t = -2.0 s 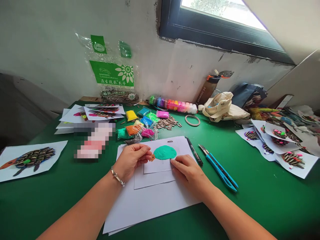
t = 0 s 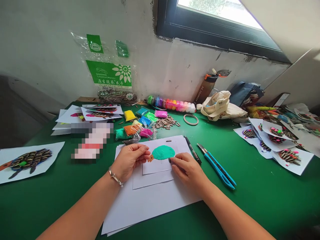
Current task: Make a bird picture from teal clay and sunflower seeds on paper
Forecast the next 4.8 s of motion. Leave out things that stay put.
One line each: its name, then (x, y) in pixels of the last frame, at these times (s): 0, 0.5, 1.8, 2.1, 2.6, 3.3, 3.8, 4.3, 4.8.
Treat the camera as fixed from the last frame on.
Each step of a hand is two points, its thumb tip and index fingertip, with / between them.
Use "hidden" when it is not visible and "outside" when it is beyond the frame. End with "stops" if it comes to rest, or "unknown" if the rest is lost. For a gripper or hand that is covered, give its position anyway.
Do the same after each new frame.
left hand: (150, 146)/(149, 149) (150, 145)/(149, 149) (150, 145)/(150, 149) (150, 146)/(150, 149) (151, 147)/(152, 151) (158, 152)/(162, 154) (152, 152)/(156, 148) (153, 158)/(159, 162) (148, 160)/(152, 164)
right hand: (175, 166)/(168, 161) (175, 166)/(168, 162) (174, 166)/(167, 160) (174, 165)/(167, 161) (171, 165)/(164, 160) (158, 159)/(154, 160) (167, 162)/(163, 163) stops

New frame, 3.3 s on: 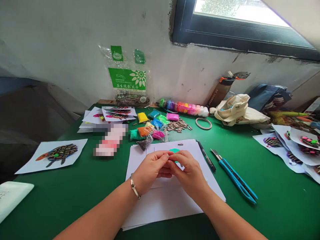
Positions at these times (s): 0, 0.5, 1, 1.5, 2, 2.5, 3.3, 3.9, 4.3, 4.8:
left hand: (173, 154)/(176, 156) (166, 154)/(170, 149) (166, 159)/(172, 164) (161, 161)/(165, 165) (164, 163)/(170, 163) (165, 163)/(171, 162) (166, 168)/(174, 167) (167, 168)/(174, 168) (164, 167)/(172, 166) (168, 167)/(172, 167)
right hand: (172, 161)/(168, 162) (180, 165)/(176, 166) (179, 163)/(175, 165) (180, 166)/(175, 166) (179, 164)/(174, 166) (182, 167)/(175, 165) (180, 173)/(174, 171) (180, 170)/(173, 168) (182, 169)/(175, 168) (180, 171)/(173, 168)

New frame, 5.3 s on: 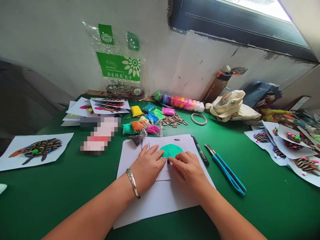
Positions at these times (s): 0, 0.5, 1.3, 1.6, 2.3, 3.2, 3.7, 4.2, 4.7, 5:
striped sunflower seed: (177, 139) (177, 139) (177, 139) (177, 139) hidden (179, 159) stops
left hand: (161, 163)/(165, 162) (159, 164)/(165, 163) (164, 165)/(167, 164) (161, 162)/(164, 161) (162, 166)/(164, 156) (172, 175)/(177, 160) (172, 176)/(175, 160) (170, 175)/(175, 160) stops
right hand: (176, 163)/(168, 160) (185, 163)/(178, 158) (180, 167)/(176, 158) (184, 162)/(178, 155) (179, 137)/(176, 140) (184, 160)/(180, 165) (183, 160)/(180, 165) (182, 162)/(180, 168) stops

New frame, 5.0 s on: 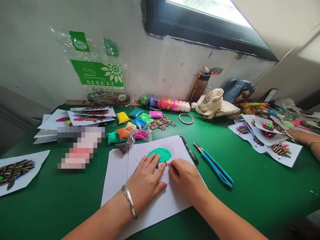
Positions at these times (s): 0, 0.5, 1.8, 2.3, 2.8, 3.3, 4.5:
left hand: (161, 181)/(165, 165) (162, 181)/(166, 165) (162, 180)/(166, 165) (161, 182)/(165, 164) (160, 183)/(163, 164) (160, 182)/(163, 165) (168, 184)/(167, 162)
right hand: (172, 166)/(171, 173) (172, 167)/(174, 175) (172, 166)/(174, 174) (172, 166)/(175, 175) (169, 166)/(172, 175) (168, 164)/(170, 172) (172, 160)/(174, 167)

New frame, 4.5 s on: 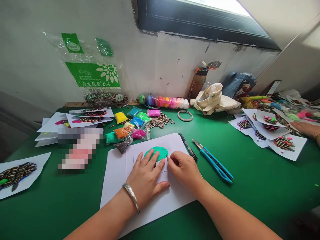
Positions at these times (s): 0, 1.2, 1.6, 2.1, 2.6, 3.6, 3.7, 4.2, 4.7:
striped sunflower seed: (167, 157) (167, 157) (167, 158) (167, 158) (169, 153) (160, 164) hidden hidden hidden
left hand: (166, 182)/(165, 160) (164, 182)/(164, 159) (163, 182)/(164, 160) (163, 182)/(165, 160) (156, 174)/(156, 157) (154, 179)/(155, 168) stops
right hand: (171, 158)/(172, 165) (171, 158)/(172, 165) (170, 160)/(171, 166) (170, 160)/(171, 166) (172, 157)/(171, 161) (164, 164)/(167, 172) (163, 165)/(165, 173) (162, 167)/(164, 174) (163, 168)/(164, 175)

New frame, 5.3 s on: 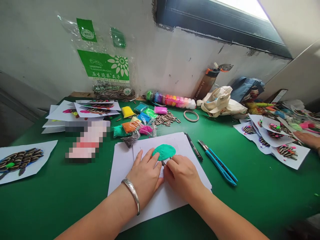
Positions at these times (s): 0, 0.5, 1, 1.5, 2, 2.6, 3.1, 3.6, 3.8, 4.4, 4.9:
striped sunflower seed: hidden hidden hidden hidden (167, 162) (167, 163) (170, 160) (175, 153) (178, 150) (176, 149) (175, 145)
left hand: (161, 175)/(162, 165) (157, 172)/(159, 164) (157, 173)/(158, 164) (157, 174)/(159, 164) (162, 175)/(163, 164) (161, 175)/(164, 166) (162, 175)/(165, 165) (167, 178)/(170, 162) (168, 179)/(169, 163) (163, 175)/(168, 159) (162, 176)/(164, 155)
right hand: (169, 165)/(170, 172) (166, 167)/(168, 174) (164, 164)/(167, 172) (165, 164)/(167, 172) (169, 164)/(172, 172) (170, 165)/(172, 173) (174, 162)/(175, 168) (178, 154)/(179, 161) (180, 151)/(182, 158) (177, 151)/(180, 158) (177, 149)/(176, 151)

